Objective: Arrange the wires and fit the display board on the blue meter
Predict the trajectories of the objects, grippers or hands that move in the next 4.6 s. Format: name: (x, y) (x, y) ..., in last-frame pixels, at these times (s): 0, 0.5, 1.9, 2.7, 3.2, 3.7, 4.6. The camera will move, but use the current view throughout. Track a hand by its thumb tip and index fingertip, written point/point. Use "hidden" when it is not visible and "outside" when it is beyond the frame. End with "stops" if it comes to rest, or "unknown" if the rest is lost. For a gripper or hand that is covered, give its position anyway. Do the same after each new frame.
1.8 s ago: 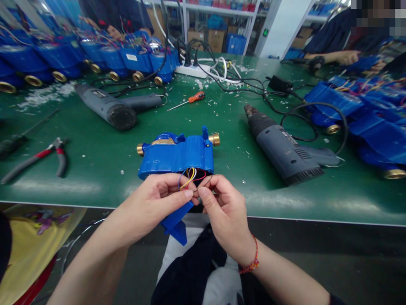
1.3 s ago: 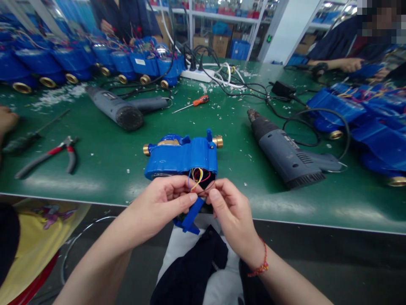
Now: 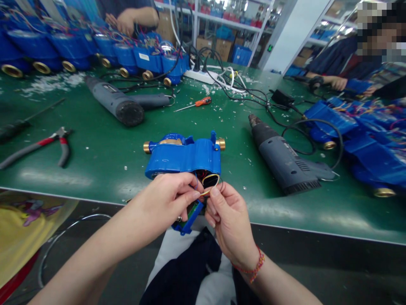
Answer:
green display board in blue frame: (188, 218) (188, 217) (193, 218) (198, 218) (198, 215) (199, 213) (193, 218)
left hand: (200, 193)/(201, 198) (202, 193)/(201, 201) (205, 190)/(203, 200) (209, 189)/(205, 201) (202, 185)/(197, 194) (200, 192)/(203, 193) (203, 194)/(203, 202)

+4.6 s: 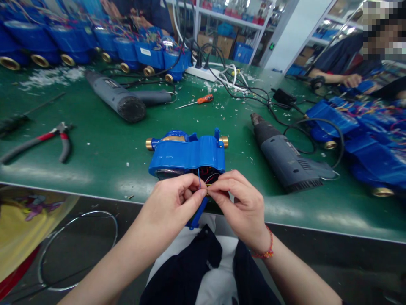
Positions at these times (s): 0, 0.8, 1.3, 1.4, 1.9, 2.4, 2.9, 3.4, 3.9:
green display board in blue frame: (197, 214) (196, 218) (195, 218) (194, 216) (189, 204) (186, 205) (176, 206) (192, 206) (191, 209)
bundle of thin colored meter wires: (208, 181) (207, 180) (202, 183) (203, 181) (204, 182) (204, 182) (202, 185) (202, 185) (214, 187)
left hand: (206, 191)/(206, 198) (201, 195)/(205, 194) (201, 193)/(206, 191) (202, 192)/(204, 191) (196, 208)/(193, 186) (197, 205)/(175, 186) (178, 215)/(173, 191) (190, 215)/(191, 192) (187, 215)/(199, 189)
right hand: (211, 189)/(209, 195) (211, 191)/(205, 186) (207, 190)/(201, 195) (207, 187)/(206, 193) (211, 183)/(210, 189) (211, 187)/(208, 192) (217, 185)/(223, 161) (240, 160)/(231, 154) (223, 180)/(224, 193)

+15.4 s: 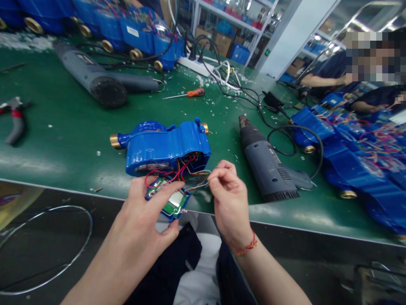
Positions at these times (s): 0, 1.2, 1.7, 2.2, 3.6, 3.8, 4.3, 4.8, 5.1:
bundle of thin colored meter wires: (199, 180) (197, 181) (197, 181) (188, 180) (194, 181) (193, 181) (188, 180) (191, 184) (189, 184)
right hand: (212, 174)/(212, 180) (209, 190)/(204, 187) (225, 179)/(219, 186) (189, 186)/(185, 189) (215, 180)/(210, 192) (200, 187)/(195, 188) (188, 191)/(182, 194) (207, 183)/(201, 179) (197, 183)/(192, 186)

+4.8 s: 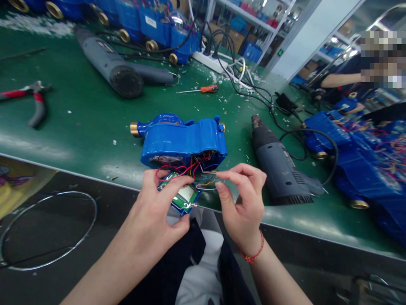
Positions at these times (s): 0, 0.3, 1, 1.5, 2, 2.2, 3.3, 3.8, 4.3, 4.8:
green display board in blue frame: (182, 193) (183, 193) (195, 202) (196, 201) (196, 201) (196, 200) hidden hidden (199, 200) (196, 197)
bundle of thin colored meter wires: (206, 180) (204, 180) (210, 176) (211, 180) (208, 182) (208, 182) hidden hidden (215, 174) (212, 179)
left hand: (179, 206)/(191, 179) (180, 206)/(188, 180) (202, 181)/(208, 181) (208, 181)/(209, 182) (211, 182)/(206, 190) (208, 181)/(206, 189) unknown
right hand: (222, 181)/(217, 176) (211, 179)/(206, 182) (216, 174)/(216, 179) (216, 179)/(212, 184) (214, 180)/(209, 186) (213, 178)/(210, 184) (238, 174)/(225, 182) unknown

